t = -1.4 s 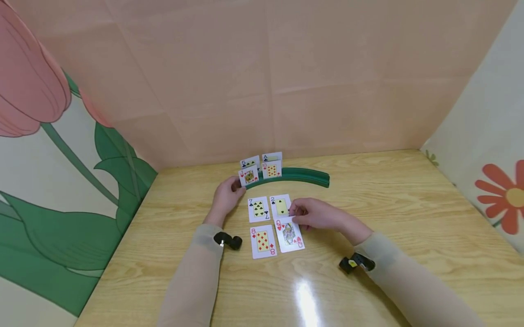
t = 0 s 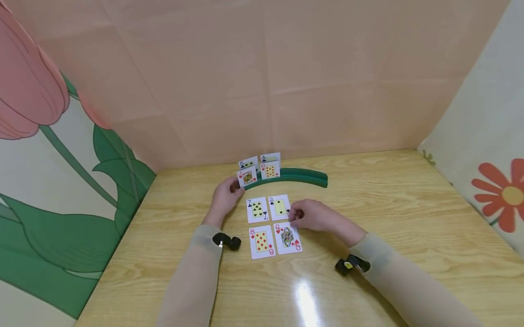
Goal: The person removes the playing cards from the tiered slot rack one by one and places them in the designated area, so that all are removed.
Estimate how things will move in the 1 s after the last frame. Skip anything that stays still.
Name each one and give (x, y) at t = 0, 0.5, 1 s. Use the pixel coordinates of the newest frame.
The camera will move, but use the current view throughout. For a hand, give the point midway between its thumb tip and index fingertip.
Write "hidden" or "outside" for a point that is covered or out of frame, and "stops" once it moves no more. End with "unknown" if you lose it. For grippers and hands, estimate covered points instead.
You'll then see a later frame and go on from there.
right hand: (301, 224) (300, 212) (301, 176)

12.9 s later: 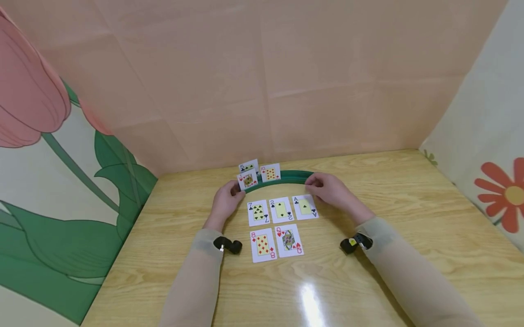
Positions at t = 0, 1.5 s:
right hand: (316, 186) (288, 164)

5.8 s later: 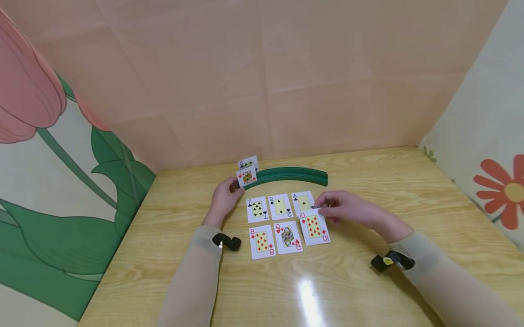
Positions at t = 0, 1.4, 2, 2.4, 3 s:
right hand: (327, 211) (326, 219) (326, 220) (324, 208) (305, 177)

